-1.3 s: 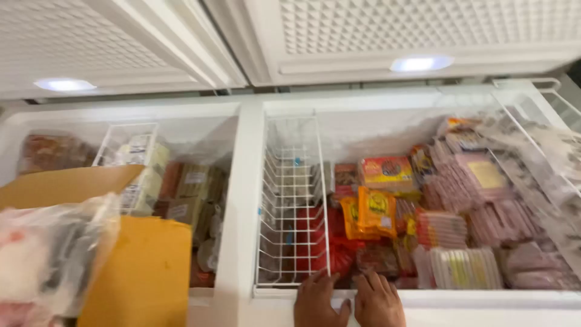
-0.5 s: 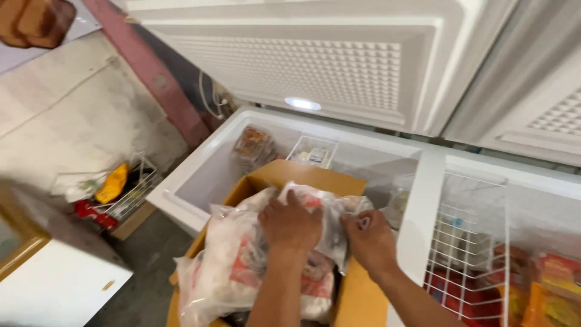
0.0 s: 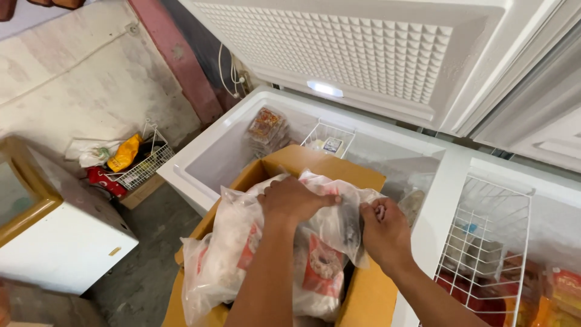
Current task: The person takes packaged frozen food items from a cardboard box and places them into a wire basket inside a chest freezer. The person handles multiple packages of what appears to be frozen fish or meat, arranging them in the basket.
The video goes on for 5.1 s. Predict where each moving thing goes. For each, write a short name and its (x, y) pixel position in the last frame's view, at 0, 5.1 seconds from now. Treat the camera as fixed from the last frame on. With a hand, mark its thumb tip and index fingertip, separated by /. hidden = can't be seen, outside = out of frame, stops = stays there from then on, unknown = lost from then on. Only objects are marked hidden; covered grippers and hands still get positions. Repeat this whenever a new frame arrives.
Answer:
clear bag of white frozen food with red label: (334, 213) outside
right hand: (364, 205)/(370, 214) outside

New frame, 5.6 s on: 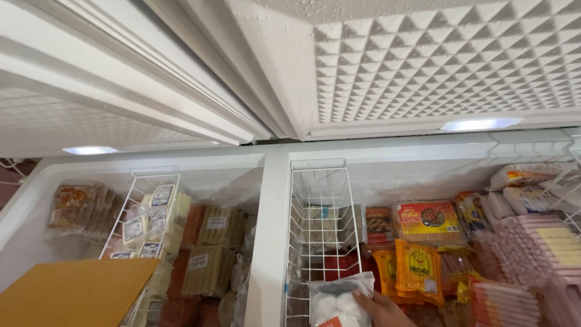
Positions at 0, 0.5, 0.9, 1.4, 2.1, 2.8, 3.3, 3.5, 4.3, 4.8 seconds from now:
clear bag of white frozen food with red label: (340, 305) (318, 239) (327, 214) (322, 211) (320, 209) (307, 215) stops
right hand: (360, 289)/(354, 295) (365, 256)/(363, 254) (342, 251)/(334, 233) (333, 258)/(327, 240) (331, 258)/(324, 240) unknown

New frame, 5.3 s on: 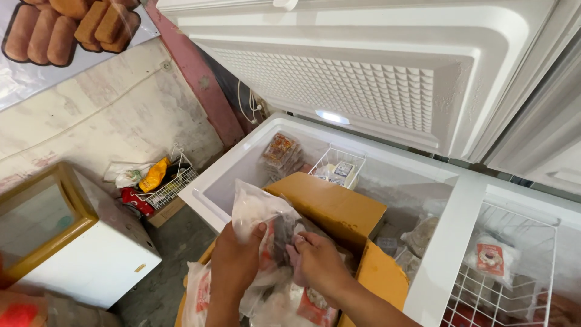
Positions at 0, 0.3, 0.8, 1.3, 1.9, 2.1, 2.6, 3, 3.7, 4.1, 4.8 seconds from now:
yellow-brown cardboard box: (300, 259) (300, 259) (300, 259) (300, 259) (301, 268) (300, 270) (301, 277) (378, 309) (461, 273) stops
clear bag of white frozen food with red label and dark sachet: (265, 227) (289, 218) (343, 229) (323, 241) (311, 235) (311, 235) (311, 235) (311, 235) (429, 301) outside outside
small pink cloth: (296, 256) (310, 256) hidden hidden hidden hidden hidden hidden hidden outside outside
left hand: (263, 224)/(252, 221) (296, 228)/(270, 209) (299, 211)/(298, 203) (272, 221)/(257, 209) (253, 225)/(266, 220) (250, 211)/(240, 191) (258, 221)/(254, 225) (316, 236)/(304, 246) (355, 235)/(331, 221) outside/(515, 272) outside
right hand: (298, 238)/(288, 243) (316, 219)/(309, 241) (351, 215)/(336, 218) (336, 247)/(357, 261) (363, 274)/(381, 251) (376, 273)/(409, 264) (382, 302)/(384, 289) outside (477, 304)/(483, 322) outside outside

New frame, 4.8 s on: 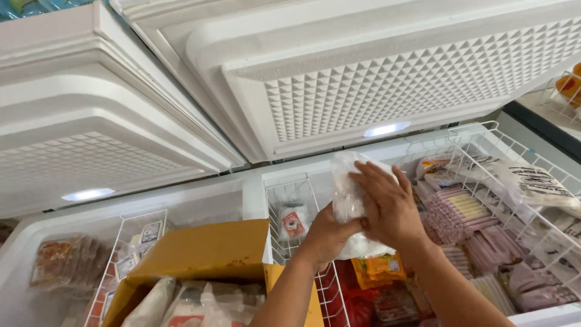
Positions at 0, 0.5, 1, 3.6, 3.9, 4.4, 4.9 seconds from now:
clear bag of white frozen food with red label and dark sachet: (361, 205) (365, 185) (387, 227) hidden (293, 254) (291, 269) (291, 261)
small pink cloth: (349, 231) (401, 192) hidden (315, 245) hidden hidden hidden
left hand: (368, 221)/(362, 200) (360, 178)/(358, 179) (377, 227)/(373, 221) unknown
right hand: (361, 192)/(351, 176) (395, 186)/(384, 188) (402, 213)/(405, 212) (317, 250)/(312, 238) (317, 272)/(304, 261) (321, 282)/(306, 273) (320, 278)/(306, 267)

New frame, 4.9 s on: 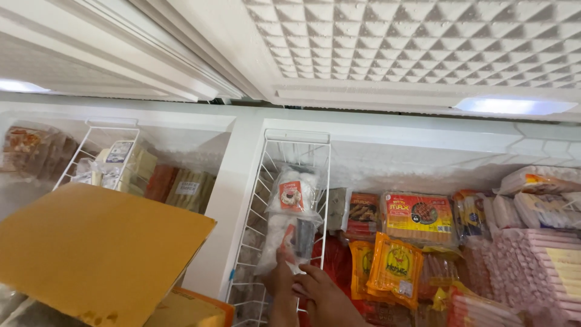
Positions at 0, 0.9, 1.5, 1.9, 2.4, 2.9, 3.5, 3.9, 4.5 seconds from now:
clear bag of white frozen food with red label: hidden outside outside outside hidden (568, 296) (544, 307) (548, 326) outside
small pink cloth: hidden outside outside outside (326, 144) outside (502, 239) hidden hidden
right hand: (310, 299)/(296, 277) outside outside outside (322, 145)/(292, 133) (580, 252)/(469, 241) (566, 234)/(567, 188) (561, 249)/(463, 240) (456, 260)/(418, 275)

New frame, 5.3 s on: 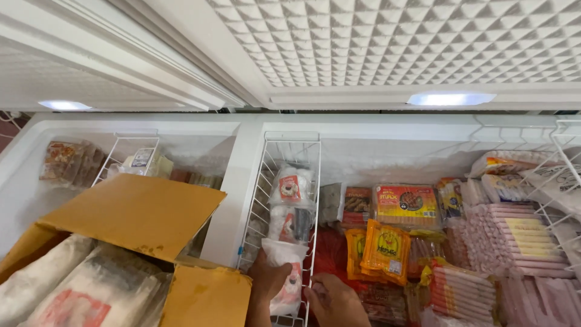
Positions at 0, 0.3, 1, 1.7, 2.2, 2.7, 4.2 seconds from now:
clear bag of white frozen food with red label: (284, 275) (288, 282) (287, 281) (268, 292) (268, 292) hidden hidden
clear bag of white frozen food with red label and dark sachet: (95, 292) (95, 292) (95, 292) (95, 292) (128, 277) (149, 289) (262, 239)
small pink cloth: hidden hidden hidden (319, 259) (130, 286) hidden hidden
left hand: (289, 263)/(273, 246) (282, 270)/(281, 265) (276, 272)/(262, 259) (303, 237)/(317, 241) (94, 259)/(90, 255) (135, 268)/(91, 260) (205, 215)/(257, 190)
right hand: (309, 289)/(315, 279) (302, 311)/(290, 291) outside/(294, 310) (309, 254)/(306, 241) (119, 296)/(119, 279) (157, 289)/(159, 259) (265, 212)/(248, 172)

